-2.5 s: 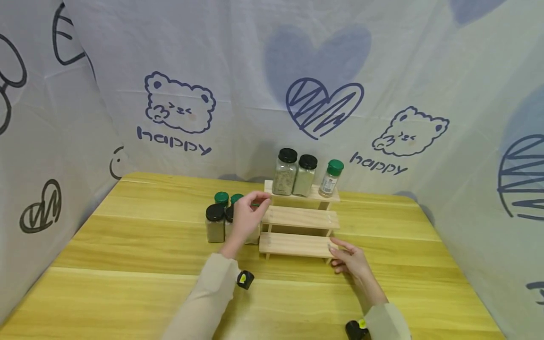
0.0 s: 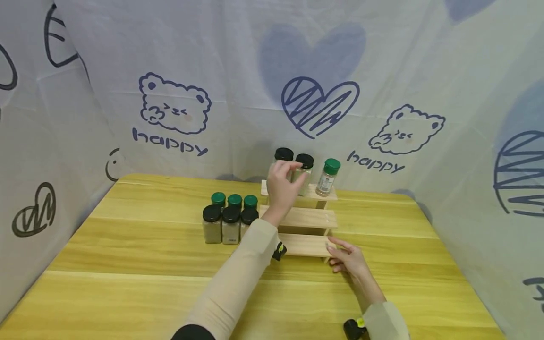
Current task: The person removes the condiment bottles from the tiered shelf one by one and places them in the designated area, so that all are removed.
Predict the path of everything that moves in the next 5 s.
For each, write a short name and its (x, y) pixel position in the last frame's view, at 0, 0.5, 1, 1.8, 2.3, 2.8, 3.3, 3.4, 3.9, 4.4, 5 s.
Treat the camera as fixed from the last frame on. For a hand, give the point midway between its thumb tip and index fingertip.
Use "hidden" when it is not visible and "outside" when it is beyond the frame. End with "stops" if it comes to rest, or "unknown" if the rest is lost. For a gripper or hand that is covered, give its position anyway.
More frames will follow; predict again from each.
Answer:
black-capped jar of coarse grayish herbs: (281, 170) (282, 173) (282, 172) (277, 176) (273, 187) (263, 205) (255, 216) (254, 218) (247, 232) (246, 242) (246, 242)
left hand: (301, 169) (285, 158) (284, 157) (280, 161) (275, 173) (265, 190) (256, 202) (256, 204) (249, 217) (247, 228) (248, 230)

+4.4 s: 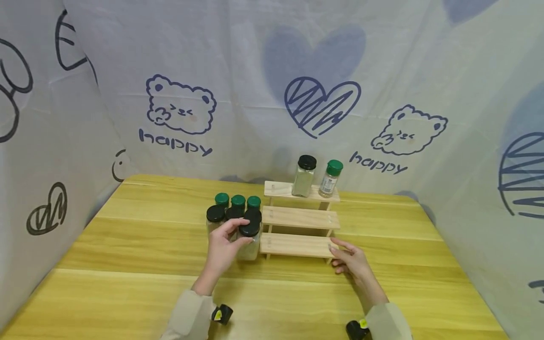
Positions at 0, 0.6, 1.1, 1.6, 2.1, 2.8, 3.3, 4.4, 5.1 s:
left hand: (250, 227) (252, 230) (251, 229) (250, 226) (249, 221) (266, 229) (287, 229) (299, 203) (303, 186)

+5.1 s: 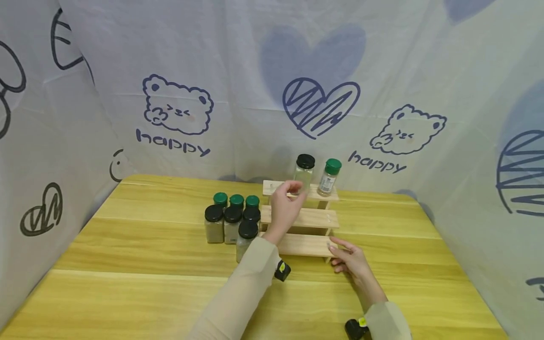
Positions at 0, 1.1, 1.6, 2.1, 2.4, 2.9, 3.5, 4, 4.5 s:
black-capped jar of pale green powder: (303, 176) (303, 176) (303, 176) (302, 176) (303, 177) (310, 179) (311, 198) (308, 215) (304, 229)
left hand: (302, 187) (301, 161) (304, 159) (305, 161) (306, 162) (313, 163) (315, 181) (312, 199) (307, 213)

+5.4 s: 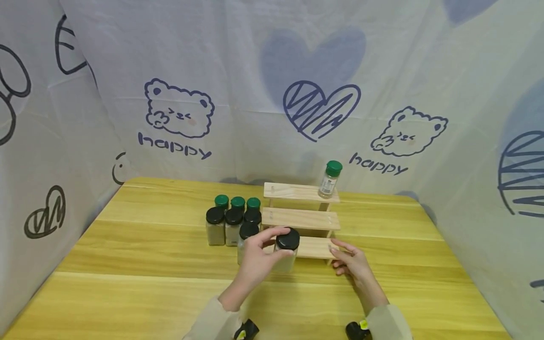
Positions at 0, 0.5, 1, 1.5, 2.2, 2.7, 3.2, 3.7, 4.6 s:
black-capped jar of pale green powder: (286, 251) (267, 257) (248, 260) (228, 256) (227, 245) stops
left hand: (289, 236) (271, 243) (252, 245) (232, 242) (231, 232) (230, 231) (226, 229) (229, 231) (268, 250)

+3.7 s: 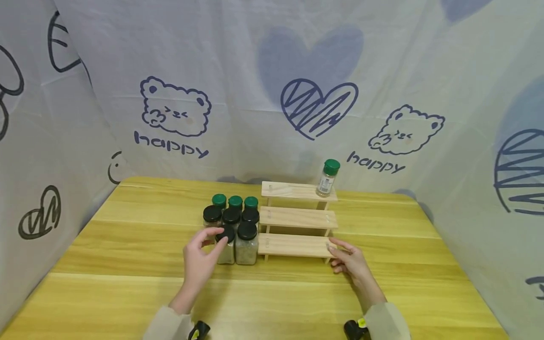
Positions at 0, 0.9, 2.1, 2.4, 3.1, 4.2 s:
left hand: (226, 231) (266, 249) (304, 219) (314, 206) (321, 179) (328, 167)

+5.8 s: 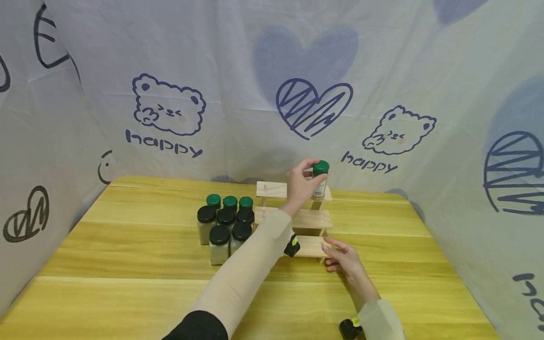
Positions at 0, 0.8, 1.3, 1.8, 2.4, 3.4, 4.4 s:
green-capped spice bottle with white label: (319, 180) (318, 195) (307, 206) (292, 220) (273, 236) (225, 252) (196, 248)
left hand: (319, 168) (319, 180) (308, 191) (292, 204) (274, 220) (227, 237) (198, 236)

